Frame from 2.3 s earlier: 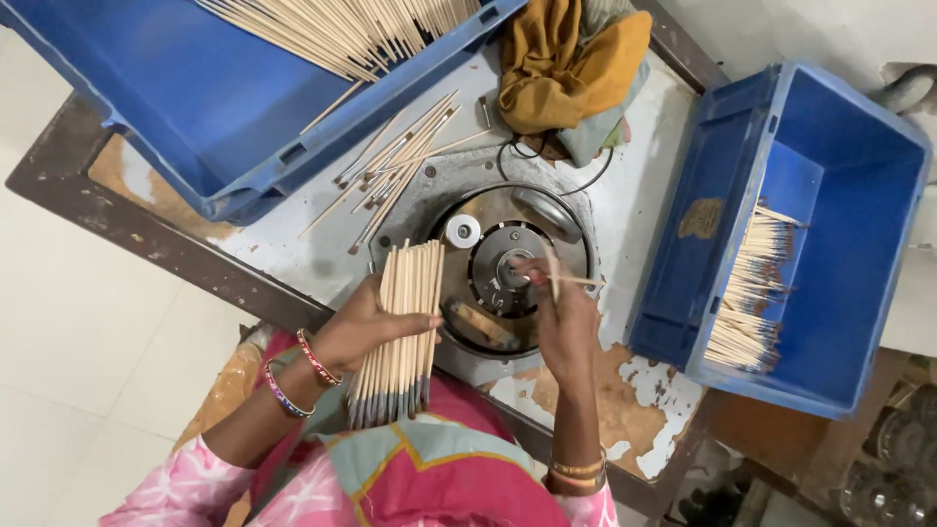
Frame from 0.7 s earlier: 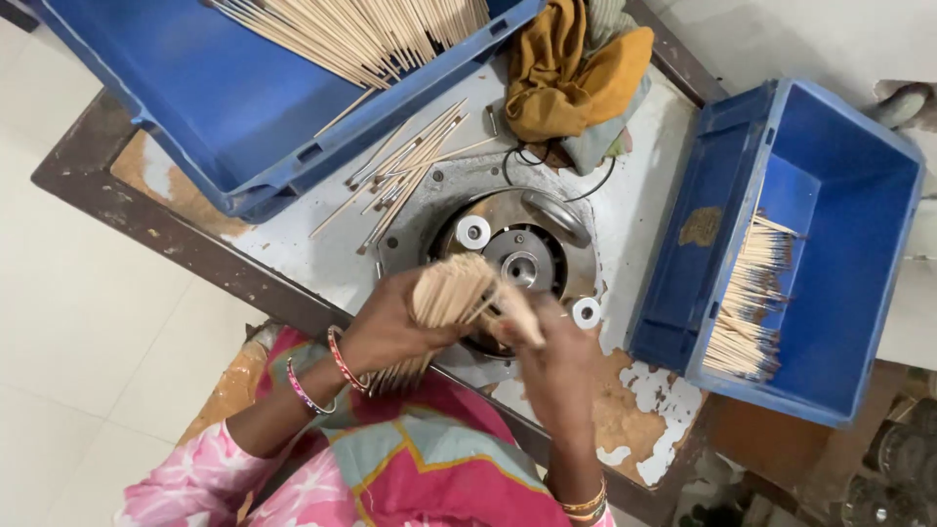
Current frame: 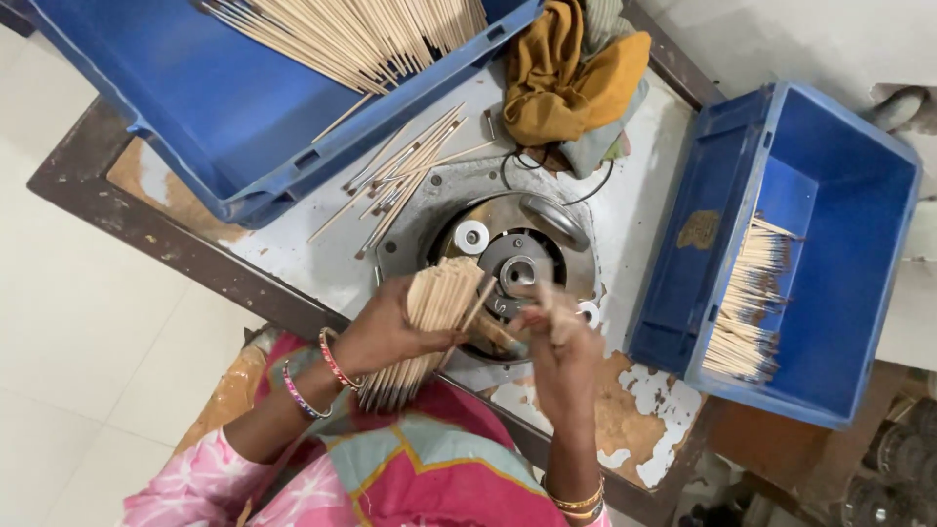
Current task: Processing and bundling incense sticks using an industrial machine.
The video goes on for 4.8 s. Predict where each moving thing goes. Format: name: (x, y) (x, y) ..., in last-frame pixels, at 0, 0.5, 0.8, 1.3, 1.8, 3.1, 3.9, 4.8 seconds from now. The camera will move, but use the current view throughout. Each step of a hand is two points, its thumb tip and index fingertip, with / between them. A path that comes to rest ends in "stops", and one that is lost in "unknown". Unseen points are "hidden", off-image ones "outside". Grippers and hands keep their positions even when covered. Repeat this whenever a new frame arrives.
large bundle of dark-tipped sticks: (426, 325) (401, 334) (453, 303) (407, 340) (417, 327) (437, 314) (424, 315) (405, 339)
small bunch of dark-tipped sticks: (558, 312) (532, 268) (477, 320) (533, 277) (533, 276) (516, 326) (644, 314) (531, 274)
left hand: (457, 340)/(458, 301) (438, 322)/(437, 297) (472, 333)/(472, 292) (439, 335)/(436, 301) (454, 334)/(451, 303) (466, 344)/(473, 307) (463, 325)/(456, 285) (448, 311)/(448, 294)
right hand: (543, 300)/(528, 295) (541, 290)/(543, 277) (521, 338)/(520, 306) (542, 297)/(533, 280) (569, 310)/(577, 282) (509, 347)/(514, 321) (553, 316)/(557, 300) (542, 293)/(549, 273)

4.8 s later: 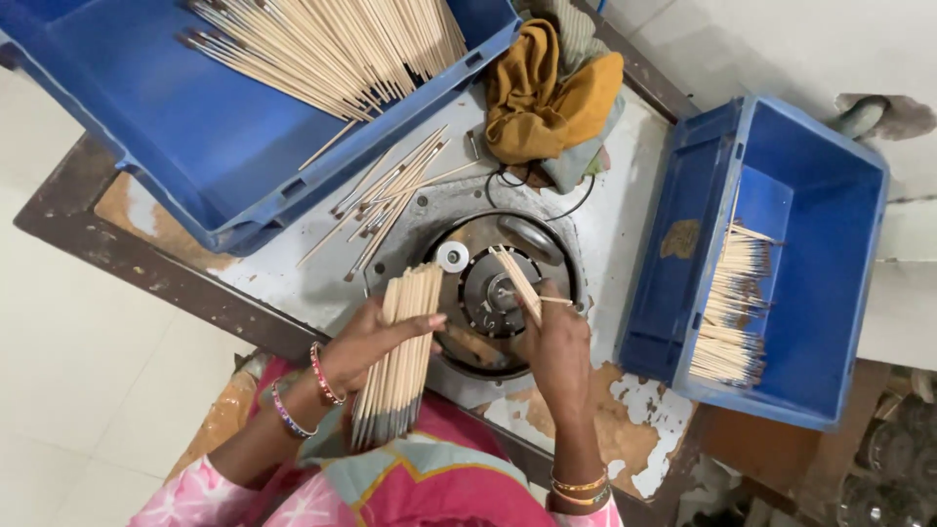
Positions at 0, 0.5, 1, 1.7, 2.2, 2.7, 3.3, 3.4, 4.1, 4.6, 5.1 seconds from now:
large bundle of dark-tipped sticks: (398, 354) (440, 326) (391, 355) (387, 357) (399, 355) (435, 322) (421, 331) (448, 322) (441, 324) (390, 352) (404, 359)
small bunch of dark-tipped sticks: (520, 285) (508, 335) (550, 297) (528, 292) (520, 290) (524, 338) (514, 329) (491, 335) (480, 334) (522, 293) (515, 298)
left hand: (440, 325)/(439, 308) (457, 358)/(461, 314) (429, 342)/(424, 318) (425, 348)/(422, 316) (441, 326)/(439, 313) (463, 357)/(470, 318) (449, 349)/(446, 316) (464, 357)/(471, 313) (460, 350)/(462, 309) (418, 343)/(419, 320) (444, 348)/(441, 321)
right hand: (531, 303)/(537, 284) (495, 354)/(503, 338) (519, 303)/(521, 286) (520, 305)/(523, 287) (538, 309)/(542, 281) (497, 355)/(498, 329) (515, 322)/(516, 305) (488, 356)/(492, 329) (474, 359)/(481, 335) (516, 310)/(520, 295) (530, 318)/(533, 293)

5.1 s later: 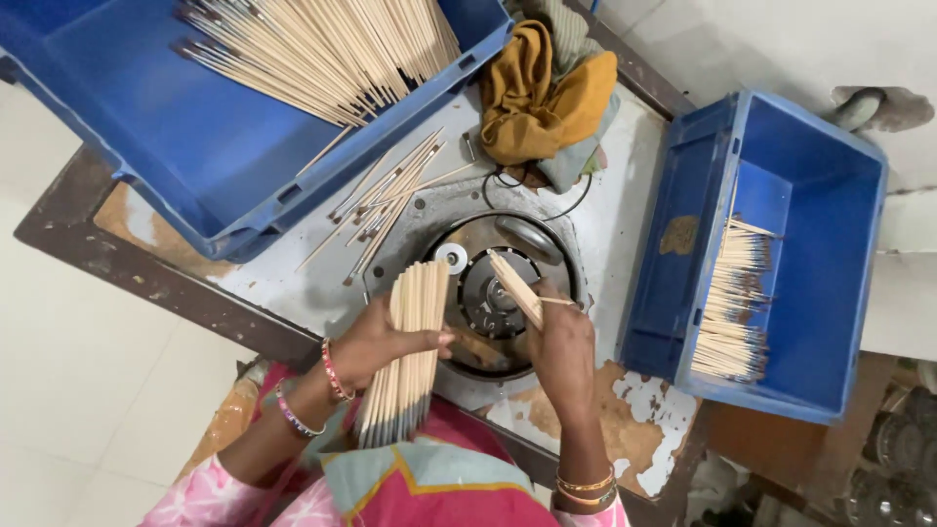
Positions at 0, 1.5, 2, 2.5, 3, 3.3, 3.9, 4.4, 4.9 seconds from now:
large bundle of dark-tipped sticks: (406, 351) (393, 349) (434, 320) (392, 348) (392, 349) (401, 342) (386, 349) (356, 342) (411, 313)
small bunch of dark-tipped sticks: (517, 290) (522, 286) (523, 337) (549, 290) (520, 286) (557, 314) (520, 286) (475, 238) (704, 363)
single dark-tipped stick: hidden hidden hidden hidden hidden hidden (559, 292) (416, 245) (307, 209)
left hand: (446, 340)/(443, 313) (434, 319)/(437, 305) (466, 354)/(473, 313) (432, 337)/(429, 316) (429, 315)/(430, 299) (438, 337)/(434, 303) (415, 332)/(416, 318) (388, 321)/(372, 307) (450, 298)/(446, 289)
right hand: (533, 310)/(535, 285) (538, 301)/(545, 273) (491, 352)/(502, 337) (521, 301)/(525, 287) (534, 302)/(535, 286) (524, 304)/(523, 282) (521, 298)/(531, 288) (466, 265)/(472, 239) (645, 320)/(648, 313)

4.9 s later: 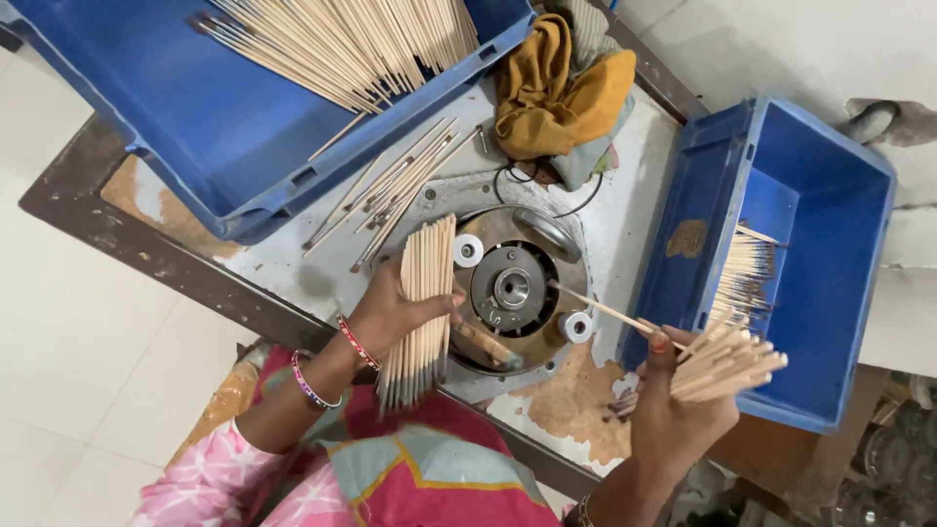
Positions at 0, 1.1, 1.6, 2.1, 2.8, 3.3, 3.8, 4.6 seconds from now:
large bundle of dark-tipped sticks: (419, 312) (389, 343) (420, 326) (418, 330) (398, 349) (397, 340) (430, 322) (414, 330)
small bunch of dark-tipped sticks: (710, 369) (522, 286) (637, 323) (546, 325) (550, 304) (527, 290) (594, 334) (601, 311)
left hand: (458, 298)/(454, 289) (417, 325)/(421, 316) (458, 337)/(453, 301) (443, 343)/(440, 317) (431, 344)/(430, 322) (426, 321)/(430, 305) (462, 350)/(464, 307) (452, 338)/(446, 300)
right hand: (653, 325)/(655, 319) (527, 301)/(536, 289) (520, 336)/(527, 311) (512, 328)/(519, 303) (521, 304)/(527, 291) (532, 307)/(544, 291) (544, 329)/(550, 315) (570, 304)/(576, 285)

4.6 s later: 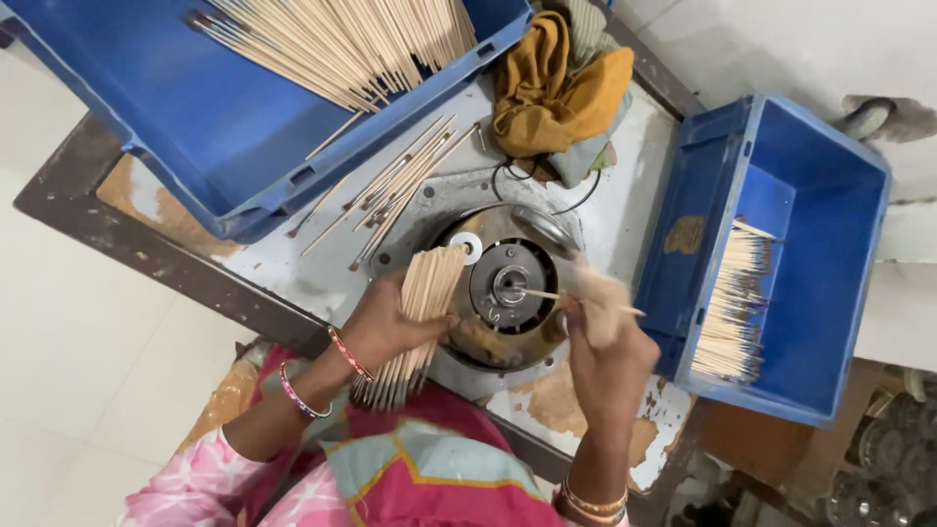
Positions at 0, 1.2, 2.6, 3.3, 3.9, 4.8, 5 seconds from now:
large bundle of dark-tipped sticks: (416, 325) (399, 332) (396, 327) (398, 338) (419, 299) (395, 332) (392, 339)
small bunch of dark-tipped sticks: (602, 305) (540, 281) hidden hidden hidden hidden hidden
small bunch of dark-tipped sticks: hidden hidden (550, 292) (531, 279) (625, 316) (539, 284) (550, 289)
left hand: (453, 333)/(447, 295) (428, 342)/(429, 326) (426, 326)/(419, 309) (430, 319)/(430, 306) (450, 312)/(445, 289) (424, 311)/(426, 296) (418, 330)/(419, 305)
right hand: (570, 298)/(577, 280) (539, 294)/(546, 266) (535, 291)/(533, 290) (533, 293)/(538, 290) (565, 317)/(564, 313) (541, 296)/(548, 283) (535, 291)/(527, 280)

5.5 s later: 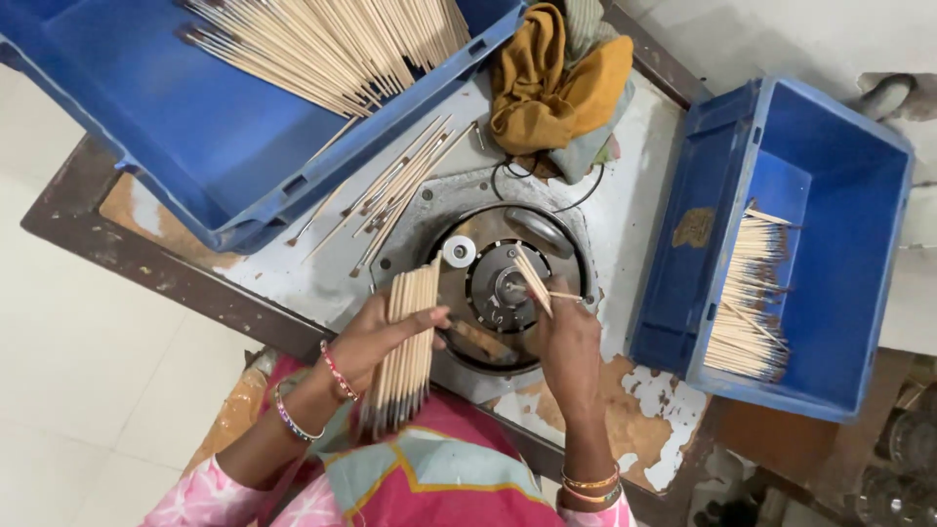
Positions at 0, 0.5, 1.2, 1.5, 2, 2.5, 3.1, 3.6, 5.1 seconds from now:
large bundle of dark-tipped sticks: (403, 347) (454, 309) (466, 310) (403, 337) (428, 312) (404, 336) (392, 338) (421, 307) (412, 318)
small bunch of dark-tipped sticks: (533, 280) (520, 329) (486, 327) (533, 273) (538, 317) (563, 290) (523, 274) (586, 286) (556, 280)
left hand: (443, 316)/(447, 306) (464, 349)/(480, 303) (454, 353)/(467, 314) (443, 313)/(440, 303) (453, 351)/(460, 306) (430, 331)/(432, 317) (419, 323)/(424, 311) (456, 315)/(448, 289) (448, 311)/(441, 286)
right hand: (542, 297)/(543, 290) (529, 345)/(521, 329) (512, 342)/(515, 330) (549, 297)/(556, 273) (531, 334)/(533, 321) (538, 297)/(531, 286) (539, 294)/(534, 283) (573, 313)/(570, 293) (563, 306)/(568, 287)

